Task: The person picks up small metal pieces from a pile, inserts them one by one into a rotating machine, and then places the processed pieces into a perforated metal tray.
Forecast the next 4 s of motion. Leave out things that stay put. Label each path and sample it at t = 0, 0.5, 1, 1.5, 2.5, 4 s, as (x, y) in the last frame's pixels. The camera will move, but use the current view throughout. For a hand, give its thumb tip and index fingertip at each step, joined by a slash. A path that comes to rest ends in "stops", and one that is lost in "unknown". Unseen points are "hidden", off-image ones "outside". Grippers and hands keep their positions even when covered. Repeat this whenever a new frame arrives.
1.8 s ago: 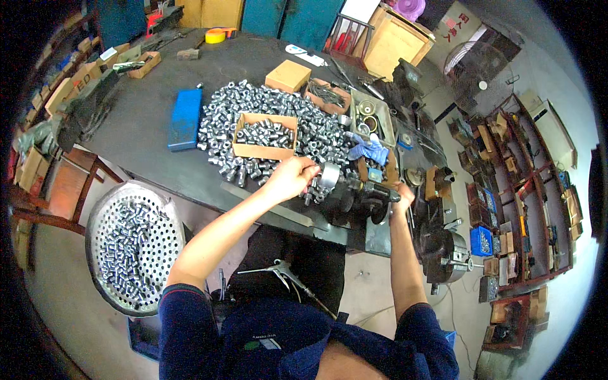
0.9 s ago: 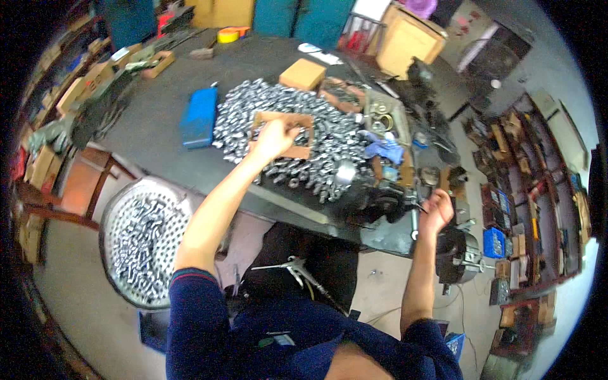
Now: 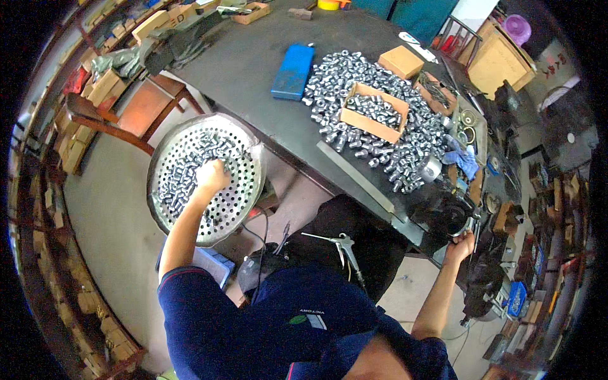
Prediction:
machine hand crank: (459, 237) (453, 239) (455, 238) (458, 246) (481, 231) (471, 217)
small metal fitting: hidden (238, 159) (420, 160) (420, 162) (419, 163) (405, 139)
left hand: (226, 173)/(219, 170) (238, 163)/(234, 162) (414, 158)/(417, 155) (414, 161)/(418, 159) (414, 164)/(420, 161) (404, 135)/(396, 144)
right hand: (469, 229)/(467, 229) (467, 231)/(465, 230) (468, 233)/(465, 232) (474, 244)/(470, 240) (499, 228)/(494, 224) (478, 205)/(474, 204)

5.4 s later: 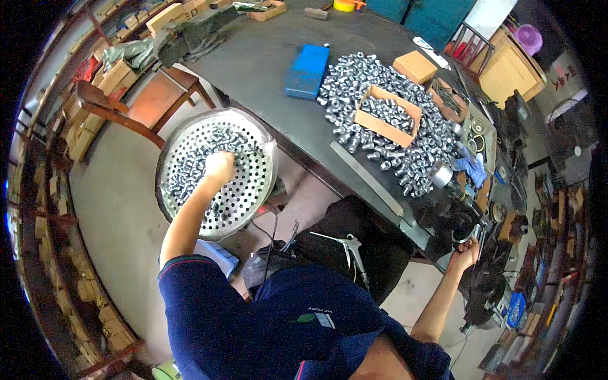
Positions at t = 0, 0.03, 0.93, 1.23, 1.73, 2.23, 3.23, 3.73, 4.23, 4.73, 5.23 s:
machine hand crank: (460, 244) (461, 244) (458, 247) (472, 253) (477, 229) (474, 229) (487, 230) (459, 246) (459, 248) (460, 246) (461, 253)
small metal fitting: hidden hidden hidden hidden hidden hidden hidden hidden hidden (411, 162) (433, 170)
left hand: (231, 166)/(230, 162) (232, 165)/(229, 162) (428, 166)/(432, 165) (427, 168)/(433, 166) (433, 170)/(435, 167) (432, 167)/(428, 170) (381, 96)/(379, 92) (245, 131)/(251, 126) (227, 165)/(226, 163) (408, 161)/(411, 160) (431, 168)/(434, 166)
right hand: (475, 240)/(473, 237) (475, 240)/(473, 237) (474, 244)/(470, 240) (492, 250)/(486, 246) (484, 222)/(480, 218) (479, 222)/(476, 219) (507, 228)/(504, 222) (474, 242)/(471, 238) (474, 242)/(471, 238) (474, 244)/(471, 240) (479, 252)/(475, 248)

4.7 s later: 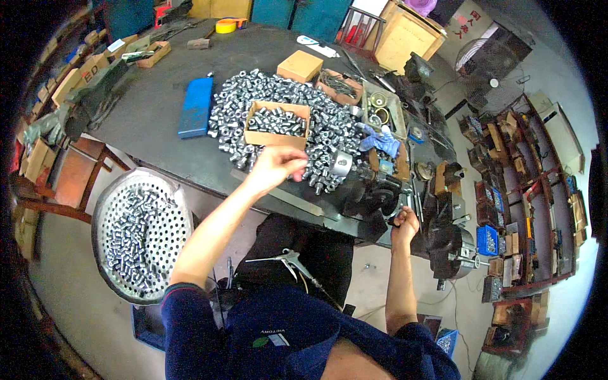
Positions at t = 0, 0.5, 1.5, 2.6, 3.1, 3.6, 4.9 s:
machine hand crank: (396, 218) (400, 224) (395, 217) (413, 188) (397, 218) (394, 219) (417, 195)
small metal fitting: (308, 163) (333, 162) (328, 163) (295, 108) hidden hidden hidden
small metal fitting: hidden hidden hidden hidden hidden (163, 200) (330, 161)
left hand: (304, 164)/(307, 162) (330, 161)/(333, 158) (331, 154)/(319, 166) (298, 106)/(290, 104) (138, 219)/(143, 215) (165, 202)/(161, 203) (326, 162)/(328, 161)
right hand: (410, 209)/(405, 207) (417, 215)/(411, 213) (407, 206)/(403, 206) (430, 172)/(426, 171) (413, 207)/(406, 205) (410, 209)/(405, 209) (437, 177)/(430, 174)

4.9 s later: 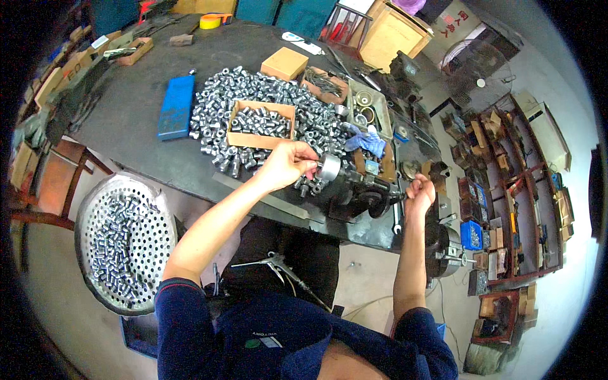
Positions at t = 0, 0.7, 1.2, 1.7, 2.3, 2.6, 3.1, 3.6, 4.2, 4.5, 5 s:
machine hand crank: (405, 196) (390, 203) (394, 219) (405, 191) (384, 215) (384, 218) (382, 219) (385, 223) (398, 193) (385, 221) (405, 197)
small metal fitting: (318, 163) (320, 164) (314, 163) (280, 109) hidden hidden hidden hidden hidden hidden hidden
small metal fitting: hidden hidden hidden hidden hidden hidden (267, 177) (319, 164) (322, 164) (317, 165) (315, 164)
left hand: (314, 165)/(316, 163) (319, 164)/(321, 164) (309, 163)/(312, 162) (279, 109)/(280, 103) (119, 230)/(123, 224) (134, 225)/(133, 222) (260, 178)/(263, 175) (316, 164)/(319, 161) (322, 158)/(313, 166) (320, 158)/(311, 164) (316, 156)/(307, 163)
right hand: (426, 178)/(419, 175) (397, 191)/(392, 191) (413, 211)/(404, 211) (426, 180)/(419, 177) (396, 205)/(393, 203) (398, 207)/(394, 206) (396, 209)/(392, 209) (400, 214)/(394, 212) (405, 178)/(398, 177) (399, 209)/(393, 209) (427, 183)/(420, 182)

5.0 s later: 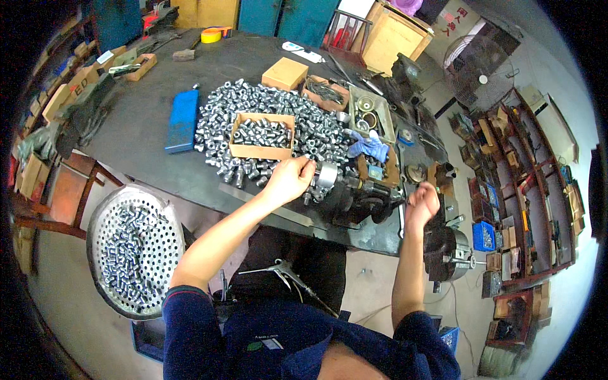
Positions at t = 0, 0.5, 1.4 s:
machine hand crank: (409, 200) (399, 194) (390, 220)
small metal fitting: (314, 172) (290, 125) hidden
left hand: (315, 164)/(307, 171) (289, 121)/(283, 122) (151, 215)/(147, 214)
right hand: (430, 185)/(423, 185) (407, 178)/(401, 178) (401, 209)/(397, 208)

